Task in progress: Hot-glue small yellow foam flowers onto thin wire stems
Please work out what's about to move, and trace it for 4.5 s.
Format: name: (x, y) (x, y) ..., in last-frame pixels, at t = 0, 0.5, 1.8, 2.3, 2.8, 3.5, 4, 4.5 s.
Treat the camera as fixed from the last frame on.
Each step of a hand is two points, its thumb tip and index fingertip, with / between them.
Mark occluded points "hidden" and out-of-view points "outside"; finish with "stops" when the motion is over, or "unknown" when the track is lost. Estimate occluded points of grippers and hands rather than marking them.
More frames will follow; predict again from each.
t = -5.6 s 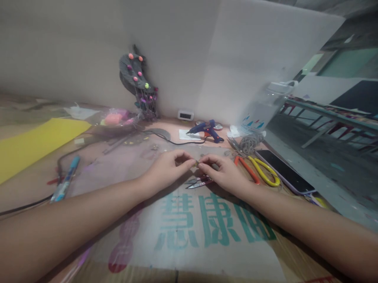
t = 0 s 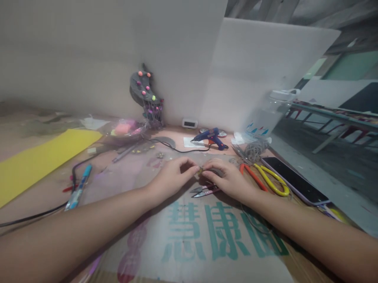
right hand: (204, 171)/(202, 173) (204, 170)/(203, 173) (204, 171)/(203, 174) (205, 169)/(201, 162) (204, 171)/(203, 160) (212, 161)/(207, 163) (211, 161)/(207, 157) (210, 163)/(207, 160)

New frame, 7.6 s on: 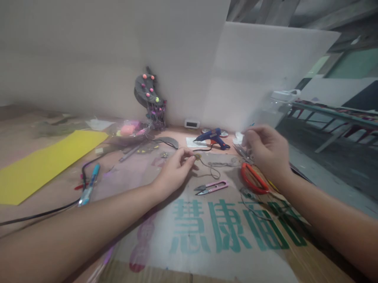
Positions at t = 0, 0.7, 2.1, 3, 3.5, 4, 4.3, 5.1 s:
blue hot glue gun: (213, 137) (212, 137) (231, 167) stops
right hand: (247, 135)/(241, 136) (221, 144)/(221, 135) (224, 174)/(223, 172) (225, 175)/(226, 175) (225, 174)/(225, 173) (225, 174)/(228, 175) stops

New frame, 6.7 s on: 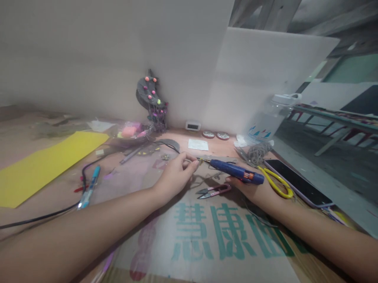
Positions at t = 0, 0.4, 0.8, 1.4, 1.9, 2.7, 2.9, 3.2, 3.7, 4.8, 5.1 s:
small yellow foam flower on a thin grey stem: (201, 161) (201, 161) (201, 161) (203, 163) (203, 163) (205, 166) stops
blue hot glue gun: (234, 171) (234, 170) (238, 164) (219, 139) (217, 141) stops
right hand: (227, 176)/(230, 177) (227, 176)/(230, 177) (230, 170)/(231, 172) (217, 145)/(220, 143) (226, 142)/(228, 135) unknown

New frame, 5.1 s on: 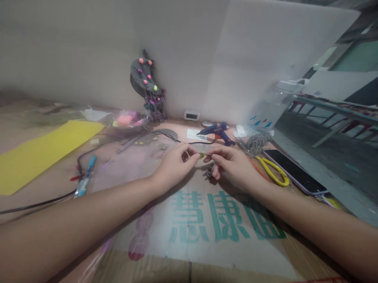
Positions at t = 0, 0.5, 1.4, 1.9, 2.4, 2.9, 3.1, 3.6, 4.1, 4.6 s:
left hand: (198, 155)/(197, 159) (198, 155)/(197, 158) (200, 157)/(198, 161) (201, 158)/(199, 161) (202, 157)/(202, 158) (203, 157)/(202, 163) stops
right hand: (211, 154)/(207, 154) (221, 142)/(219, 138) (209, 159)/(210, 153) (211, 157)/(211, 166) (209, 158)/(207, 166) (207, 161)/(204, 165) (207, 161)/(204, 164) (210, 158)/(209, 162) stops

